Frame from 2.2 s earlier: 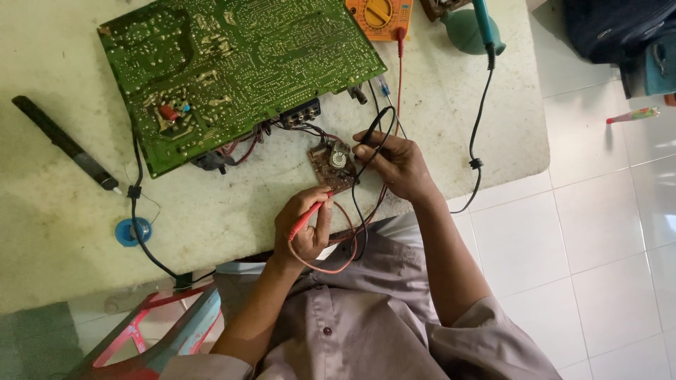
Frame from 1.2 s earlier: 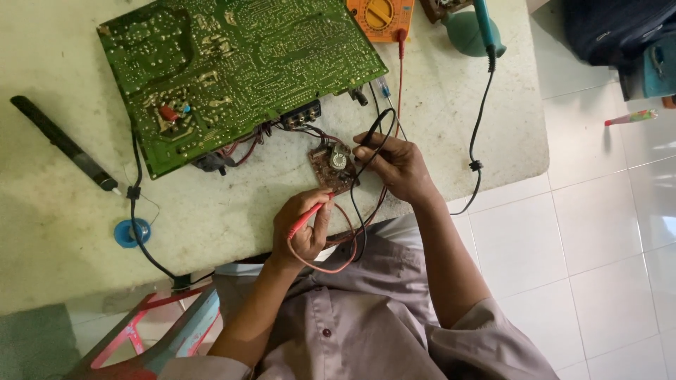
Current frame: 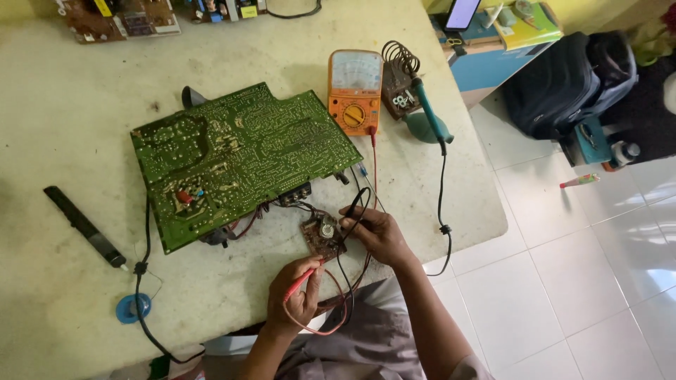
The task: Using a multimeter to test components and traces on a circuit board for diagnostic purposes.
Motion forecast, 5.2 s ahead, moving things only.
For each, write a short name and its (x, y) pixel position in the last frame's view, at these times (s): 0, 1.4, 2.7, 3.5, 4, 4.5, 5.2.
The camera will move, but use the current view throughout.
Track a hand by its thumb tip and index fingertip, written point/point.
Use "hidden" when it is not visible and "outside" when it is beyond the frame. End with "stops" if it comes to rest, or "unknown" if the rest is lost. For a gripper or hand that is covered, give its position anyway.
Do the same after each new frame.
red multimeter probe: (300, 280) (299, 283) (279, 269) (308, 254) (313, 251) (313, 247) (320, 268)
black multimeter probe: (353, 206) (351, 208) (353, 210) (364, 253) stops
left hand: (318, 273)/(318, 264) (320, 267)/(320, 263) (293, 253)/(297, 256) (313, 245)/(318, 237) (313, 244)/(317, 237) (317, 241)/(318, 236) (321, 256)/(321, 251)
right hand: (345, 225)/(338, 215) (340, 221)/(338, 213) (341, 223)/(339, 214) (335, 257)/(344, 243) stops

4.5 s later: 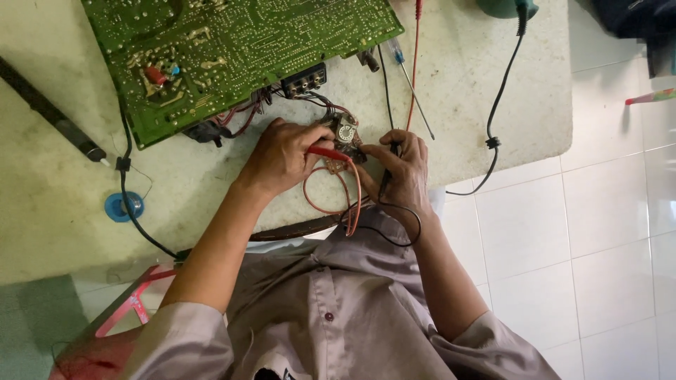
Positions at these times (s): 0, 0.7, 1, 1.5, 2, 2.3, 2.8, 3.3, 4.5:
red multimeter probe: (326, 153) (334, 179) (336, 175) (328, 185) (330, 184) stops
black multimeter probe: (390, 167) (390, 167) (390, 167) (387, 167) (376, 166) (374, 169) (371, 168) (376, 169) (368, 174)
left hand: (332, 146)/(334, 140) (336, 164)/(336, 159) (334, 166)/(333, 159) (333, 168)/(335, 162) (333, 165)/(334, 159) (333, 166)/(335, 158) (334, 166)/(334, 160) (332, 165)/(332, 162) (331, 171)/(332, 163)
right hand: (352, 167)/(363, 150) (352, 168)/(365, 151) (350, 168)/(365, 151) (361, 154)/(360, 147) (349, 157)/(352, 144) (350, 159)/(350, 148) (349, 158)/(350, 153) (357, 155)/(357, 146) (354, 146)/(360, 148)

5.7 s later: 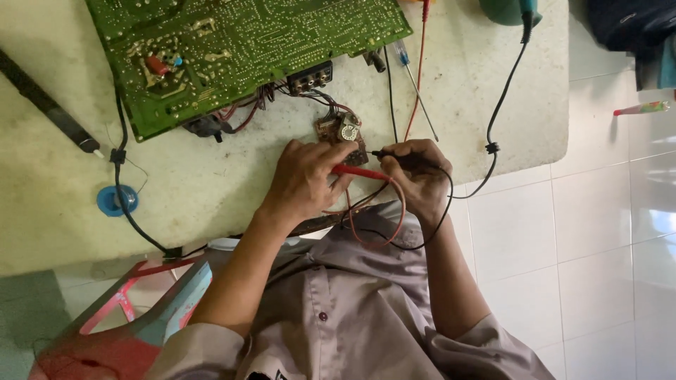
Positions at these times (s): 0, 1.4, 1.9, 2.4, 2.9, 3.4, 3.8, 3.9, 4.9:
red multimeter probe: (359, 172) (362, 173) (360, 174) (355, 178) (365, 178) (334, 181) (337, 178) (339, 179) (279, 198)
black multimeter probe: (407, 159) (389, 161) (389, 160) (396, 162) (386, 159) (409, 155) (400, 158) (397, 157) (415, 144)
left hand: (351, 176)/(356, 148) (350, 173)/(361, 147) (349, 176)/(358, 146) (350, 170)/(358, 143) (347, 175)/(357, 146) (333, 163)/(337, 148) (335, 163)/(332, 157) (337, 167)/(332, 160) (301, 164)/(312, 140)
right hand: (381, 159)/(395, 153) (382, 166)/(378, 160) (381, 164)/(376, 155) (373, 159)/(378, 151) (378, 161)/(378, 153) (386, 154)/(387, 147) (367, 142)/(363, 138) (367, 142)/(362, 139) (405, 129)/(398, 120)

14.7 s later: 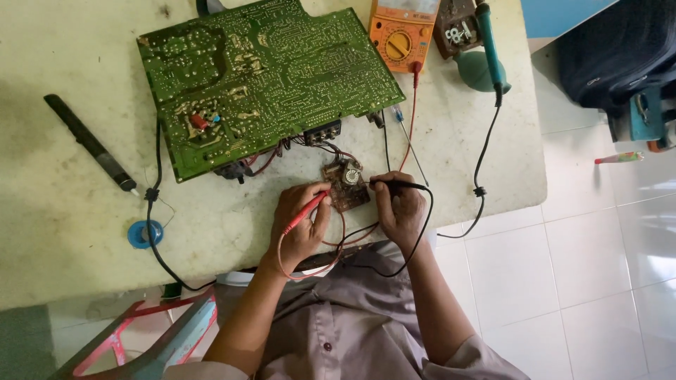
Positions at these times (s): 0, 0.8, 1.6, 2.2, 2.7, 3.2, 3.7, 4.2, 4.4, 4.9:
red multimeter probe: (305, 211) (304, 213) (302, 209) (305, 190) stops
left hand: (329, 199)/(330, 188) (329, 198)/(331, 187) (327, 197)/(329, 184) (331, 182)/(331, 174) stops

